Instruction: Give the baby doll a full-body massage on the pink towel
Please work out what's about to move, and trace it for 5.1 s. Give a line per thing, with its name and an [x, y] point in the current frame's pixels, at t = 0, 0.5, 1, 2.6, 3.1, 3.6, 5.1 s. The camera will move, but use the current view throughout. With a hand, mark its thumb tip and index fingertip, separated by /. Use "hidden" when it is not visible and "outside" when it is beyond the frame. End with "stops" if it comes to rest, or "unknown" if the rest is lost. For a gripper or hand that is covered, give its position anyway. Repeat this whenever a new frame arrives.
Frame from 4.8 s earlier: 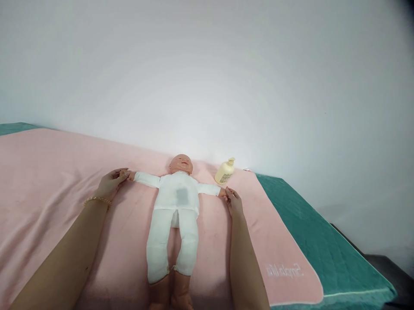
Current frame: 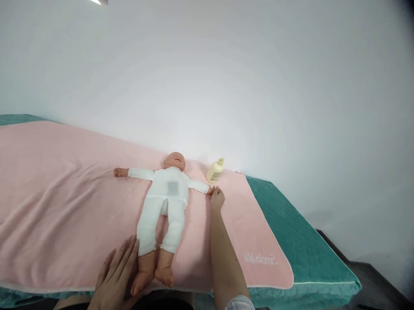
right hand: [217, 185]/[211, 189] [217, 185]/[213, 187] [214, 185]/[221, 179] [213, 190]/[215, 196] [212, 187]/[215, 182] [182, 195]/[176, 190] [207, 188]/[215, 182]

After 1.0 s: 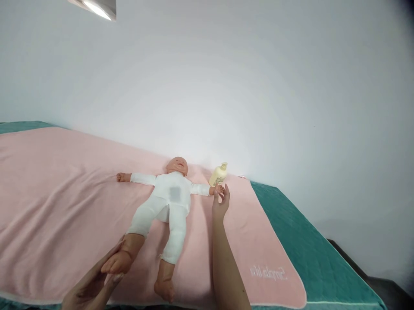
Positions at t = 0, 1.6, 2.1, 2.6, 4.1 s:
right hand: [217, 191]/[224, 185] [216, 196]/[218, 203] [215, 193]/[218, 188] [184, 202]/[178, 196] [210, 195]/[218, 188]

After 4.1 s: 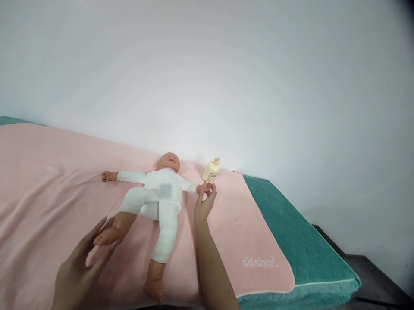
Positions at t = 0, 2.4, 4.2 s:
right hand: [202, 190]/[210, 183] [183, 196]/[178, 187] [202, 189]/[206, 183]

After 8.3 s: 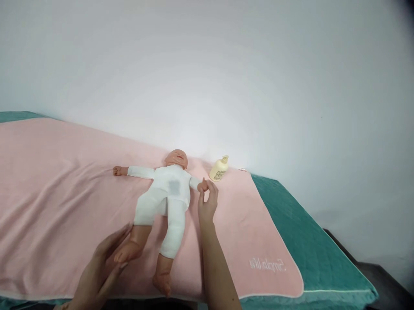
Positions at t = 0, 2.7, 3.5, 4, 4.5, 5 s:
left hand: [122, 252]/[121, 225] [122, 160]/[127, 166] [163, 181]/[164, 175] [162, 180]/[163, 176] [126, 160]/[122, 168] [128, 161]/[124, 165]
right hand: [204, 191]/[207, 181] [156, 282]/[174, 260] [182, 227]/[187, 211] [182, 216]/[188, 202] [167, 282]/[172, 265] [175, 278]/[179, 261]

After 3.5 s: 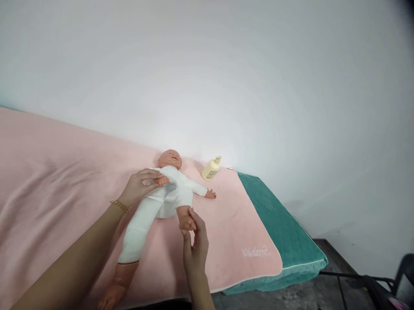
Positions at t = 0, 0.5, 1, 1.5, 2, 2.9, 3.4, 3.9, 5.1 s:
left hand: [163, 183]/[162, 177] [161, 183]/[161, 178] [116, 162]/[112, 170] [119, 163]/[113, 167] [160, 181]/[159, 176] [117, 162]/[107, 162] [113, 165]/[103, 167] [163, 185]/[167, 177] [118, 170]/[108, 174]
right hand: [187, 228]/[191, 213] [186, 217]/[190, 204] [174, 283]/[178, 266] [179, 278]/[183, 261] [185, 220]/[188, 205] [172, 281]/[176, 264] [177, 282]/[179, 266] [185, 216]/[188, 203] [170, 283]/[172, 269]

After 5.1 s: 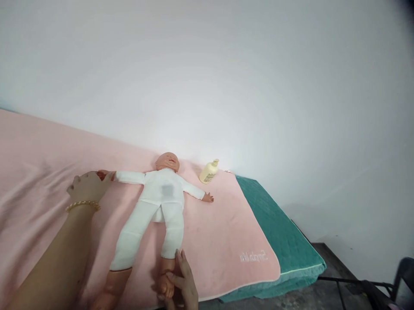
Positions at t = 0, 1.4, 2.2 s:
left hand: [114, 173]/[104, 177] [131, 168]/[131, 161] unknown
right hand: [165, 291]/[167, 276] [178, 239]/[181, 222] [167, 288]/[172, 268]

